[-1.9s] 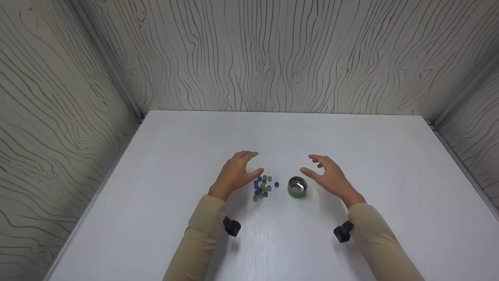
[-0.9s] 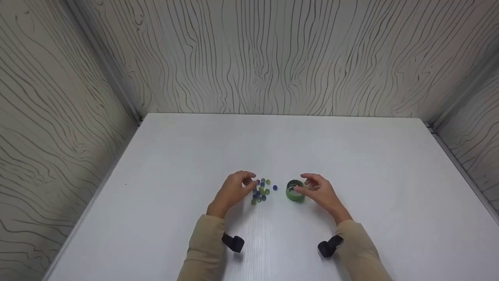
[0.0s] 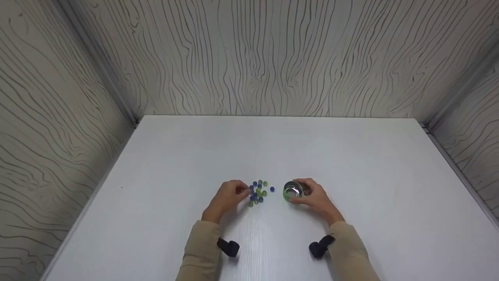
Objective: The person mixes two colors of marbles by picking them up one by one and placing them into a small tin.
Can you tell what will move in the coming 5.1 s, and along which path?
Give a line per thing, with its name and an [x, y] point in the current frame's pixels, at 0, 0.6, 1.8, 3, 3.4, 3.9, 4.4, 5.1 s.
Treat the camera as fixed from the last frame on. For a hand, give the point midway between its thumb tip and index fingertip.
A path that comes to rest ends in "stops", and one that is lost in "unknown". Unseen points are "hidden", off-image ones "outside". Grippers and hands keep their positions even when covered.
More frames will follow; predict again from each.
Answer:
green marble: [251, 204] [251, 204] [251, 203] [249, 200] [255, 197] [261, 190] [268, 191] [275, 191]
left hand: [255, 198] [256, 203] [257, 211] [254, 207] [258, 203] [266, 199] [274, 199] [281, 199]

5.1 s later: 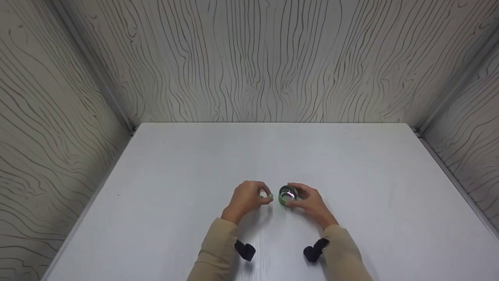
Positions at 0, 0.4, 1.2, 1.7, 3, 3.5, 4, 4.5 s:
green marble: [271, 196] [275, 195] [281, 193] [284, 193] hidden hidden hidden hidden
left hand: [277, 204] [281, 202] [286, 199] [288, 200] [280, 198] [277, 197] stops

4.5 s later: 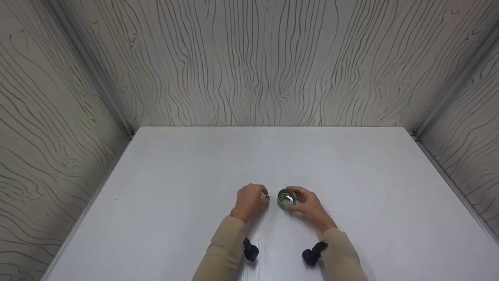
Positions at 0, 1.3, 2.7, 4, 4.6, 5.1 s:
blue marble: [267, 197] [266, 197] [272, 195] [279, 195] stops
left hand: [273, 203] [273, 203] [277, 202] [285, 201] stops

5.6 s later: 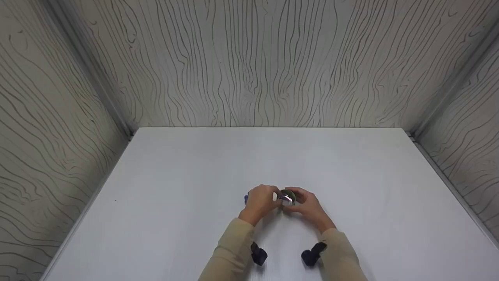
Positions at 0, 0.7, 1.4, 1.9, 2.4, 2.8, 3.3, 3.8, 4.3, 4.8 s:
left hand: [286, 204] [285, 204] [283, 203] [278, 199] [270, 197] [265, 196] stops

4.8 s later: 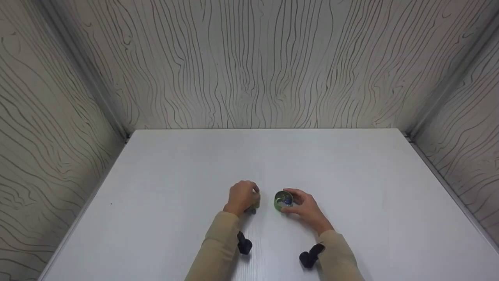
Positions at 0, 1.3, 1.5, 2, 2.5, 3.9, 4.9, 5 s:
green marble: [257, 194] [262, 194] [263, 193] [269, 193] [272, 194] [281, 196] hidden hidden
left hand: [263, 200] [268, 200] [269, 200] [274, 199] [277, 201] [285, 204] [282, 205] [280, 204]

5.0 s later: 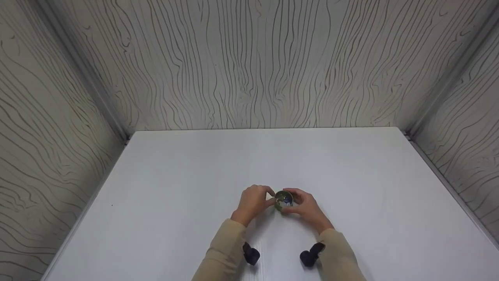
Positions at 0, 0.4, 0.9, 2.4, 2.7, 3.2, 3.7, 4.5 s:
left hand: [280, 204] [275, 203] [271, 202] [254, 200] [251, 202] stops

